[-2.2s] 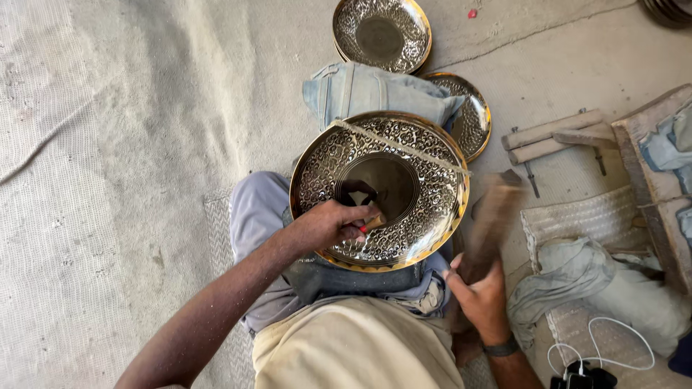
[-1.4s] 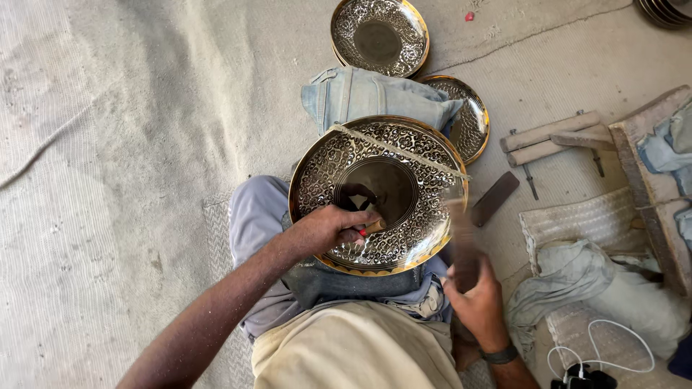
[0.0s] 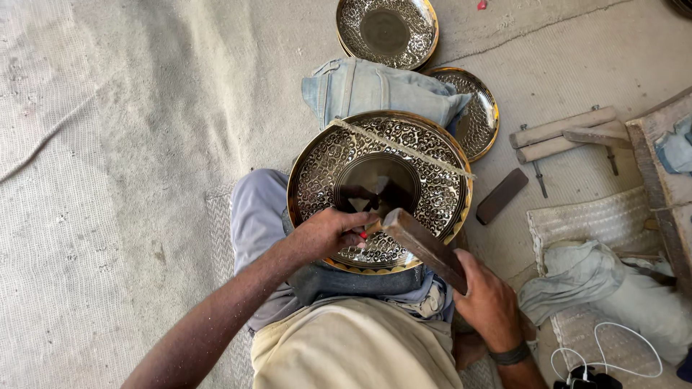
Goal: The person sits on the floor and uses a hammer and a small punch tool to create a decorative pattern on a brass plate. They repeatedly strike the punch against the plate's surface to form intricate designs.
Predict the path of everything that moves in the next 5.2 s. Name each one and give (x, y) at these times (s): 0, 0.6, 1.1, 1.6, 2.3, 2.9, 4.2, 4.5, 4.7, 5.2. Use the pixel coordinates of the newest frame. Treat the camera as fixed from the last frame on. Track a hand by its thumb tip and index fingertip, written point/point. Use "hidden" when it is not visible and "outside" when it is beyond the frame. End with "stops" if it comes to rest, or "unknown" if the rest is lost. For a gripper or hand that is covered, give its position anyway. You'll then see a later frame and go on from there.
wooden mallet stick: (438, 256) (441, 258) (456, 262) (464, 247) (465, 248) (445, 253) (506, 283) (467, 308) hidden hidden
small punch tool with red band: (369, 230) (369, 231) (369, 233) (369, 228) (370, 230) (369, 230) (325, 189) (321, 58) (382, 53) (384, 68)
large engraved brass plate: (379, 190) (379, 190) (379, 190) (379, 190) (379, 190) (379, 190) (379, 190) (379, 190) (363, 201) (377, 189)
left hand: (361, 244)/(377, 216) (363, 247)/(380, 217) (362, 247)/(380, 221) (366, 243)/(375, 216) (365, 244)/(375, 217) (360, 242)/(375, 217) (337, 200)/(333, 187) (315, 88)/(320, 52) (382, 59)/(390, 49) (382, 82)/(394, 60)
right hand: (455, 287)/(461, 251) (447, 288)/(460, 255) (444, 288)/(458, 260) (454, 270)/(471, 235) (456, 275)/(470, 239) (451, 283)/(463, 247) (478, 301)/(501, 281) (473, 278)/(485, 264) (426, 207)/(427, 194) (444, 182)/(448, 178)

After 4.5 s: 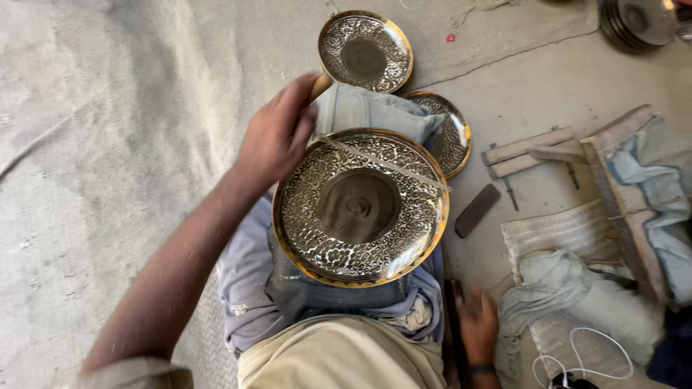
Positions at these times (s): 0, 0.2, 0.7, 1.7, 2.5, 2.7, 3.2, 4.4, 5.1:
wooden mallet stick: (456, 324) hidden hidden (448, 332) (461, 316) (455, 313) (461, 294) (474, 288) (439, 279)
small punch tool with red band: (318, 86) (371, 85) (373, 98) (280, 129) (370, 249) (370, 252) (369, 255) (370, 246) (367, 240)
left hand: (312, 112)/(316, 82) (371, 90)/(379, 81) (372, 110)/(382, 92) (275, 146)/(274, 117) (360, 264)/(381, 237) (364, 268)/(382, 241) (362, 270)/(382, 242) (363, 265)/(381, 238) (359, 252)/(375, 227)
right hand: (461, 298)/(472, 284) (413, 226)/(415, 214) (429, 201)/(434, 198) (472, 191)/(482, 180) (446, 333)/(451, 315) (436, 332)/(459, 306) (435, 308)/(451, 279) (445, 299)/(469, 280) (446, 295)/(464, 258)

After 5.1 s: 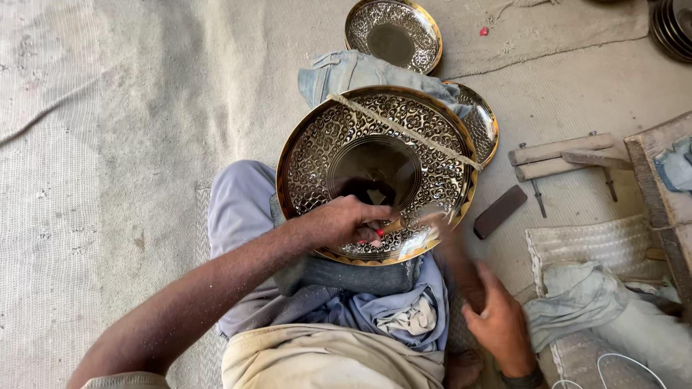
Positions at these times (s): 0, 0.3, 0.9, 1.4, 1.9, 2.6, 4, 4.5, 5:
wooden mallet stick: (463, 273) (485, 278) (542, 277) (462, 263) (501, 265) (472, 271) (474, 271) (486, 281) (470, 283)
small punch tool with red band: (387, 229) (384, 231) (385, 229) (389, 228) (390, 229) (390, 228) (392, 229) (397, 232) (403, 237)
left hand: (378, 242)/(397, 217) (377, 243)/(398, 219) (379, 242)/(399, 216) (381, 241)/(401, 213) (384, 244)/(406, 217) (385, 241)/(405, 214) (385, 241)/(412, 219) (389, 243)/(416, 220) (391, 247)/(420, 229)
right hand: (464, 298)/(486, 261) (464, 303)/(485, 264) (483, 291)/(504, 274) (469, 284)/(492, 253) (473, 291)/(495, 257) (472, 293)/(493, 264) (469, 295)/(493, 264) (470, 301)/(495, 268) (466, 304)/(494, 278)

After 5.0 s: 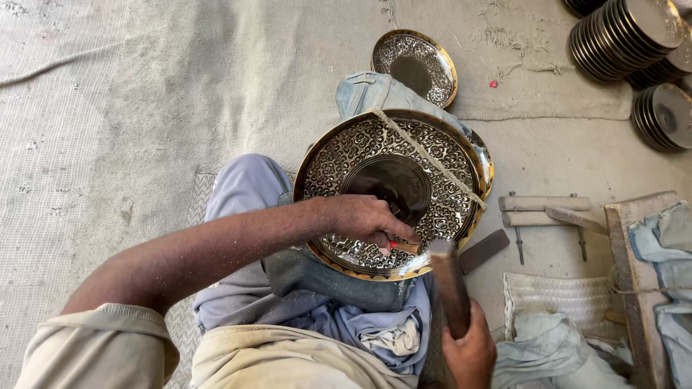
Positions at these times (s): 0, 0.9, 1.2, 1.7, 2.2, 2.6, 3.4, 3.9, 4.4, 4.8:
wooden mallet stick: (454, 299) (513, 322) (508, 316) (449, 303) (493, 321) (473, 271) (437, 284) (453, 298) (457, 300) (461, 295)
small punch tool with red band: (401, 246) (402, 243) (406, 245) (402, 249) (403, 248) (385, 212) (379, 236) stops
left hand: (389, 254)/(418, 242) (391, 257)/(422, 240) (393, 257)/(421, 242) (393, 258)/(423, 246) (394, 254)/(422, 240) (384, 236)/(396, 208) (370, 249)/(394, 228) stops
right hand: (441, 324)/(471, 300) (452, 326)/(480, 316) (452, 324)/(479, 314) (446, 325)/(476, 303) (453, 324)/(483, 308) (431, 291)/(461, 277) (438, 314)/(459, 284) (437, 310)/(464, 288) stops

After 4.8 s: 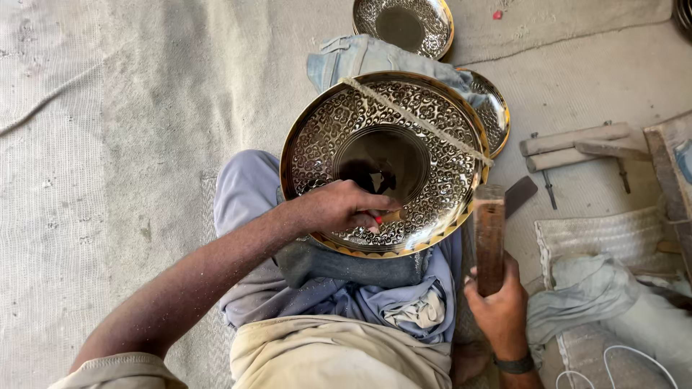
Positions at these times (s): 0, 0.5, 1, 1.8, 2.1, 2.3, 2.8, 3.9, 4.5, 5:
wooden mallet stick: (490, 259) (519, 255) (452, 260) (488, 272) (454, 279) (518, 271) (447, 273) (488, 199) (479, 242) (471, 217)
small punch tool with red band: (385, 218) (386, 218) (385, 222) (384, 227) (382, 231) (385, 225) (383, 232) (344, 187) (339, 219) (346, 224)
left hand: (376, 232)/(399, 207) (377, 235)/(397, 210) (379, 234)/(401, 210) (373, 246)/(399, 224) (372, 244)/(400, 226) (373, 244)/(397, 223) (375, 243)/(400, 223) (350, 203)/(348, 178) (357, 225)/(344, 212) (358, 231)/(346, 213)
right hand: (469, 282)/(493, 254) (468, 279)/(485, 265) (463, 280)/(486, 249) (469, 296)/(493, 271) (458, 296)/(473, 281) (463, 292)/(477, 281) (451, 299)/(473, 266) (449, 225)/(488, 201) (464, 266)/(493, 222) (470, 241)/(450, 185)

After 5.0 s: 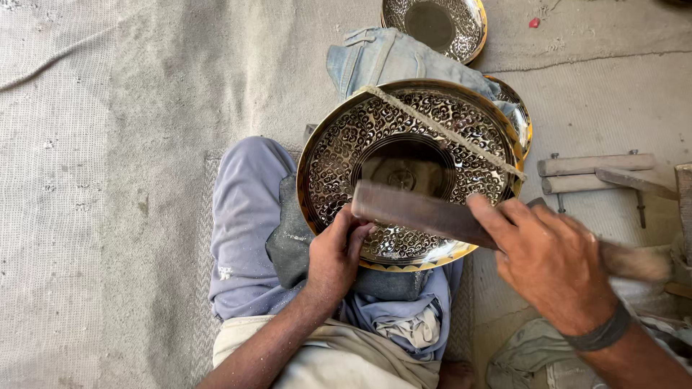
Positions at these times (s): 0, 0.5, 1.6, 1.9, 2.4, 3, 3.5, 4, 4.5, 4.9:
wooden mallet stick: (492, 230) (498, 238) (484, 229) (491, 224) (482, 233) (504, 247) (477, 245) (619, 325) (552, 276) (482, 265)
small punch tool with red band: (356, 218) hidden (349, 216) (357, 219) (360, 217) hidden hidden (354, 202) (400, 218) (394, 222)
left hand: (367, 227)/(357, 207) (369, 226)/(360, 202) (367, 227)/(356, 213) (366, 228)/(360, 211) (368, 232)/(359, 210) (369, 232)/(361, 206) (355, 232)/(355, 211) (370, 214)/(365, 199) (393, 232)/(408, 204) (393, 235)/(407, 205)
right hand: (486, 254)/(476, 194) (491, 259)/(483, 197) (484, 263)/(493, 199) (480, 254)/(492, 201) (491, 249)/(482, 198) (496, 265)/(488, 199) (486, 262)/(475, 209) (552, 294)/(606, 247) (483, 290)/(511, 260) (486, 284)/(508, 246)

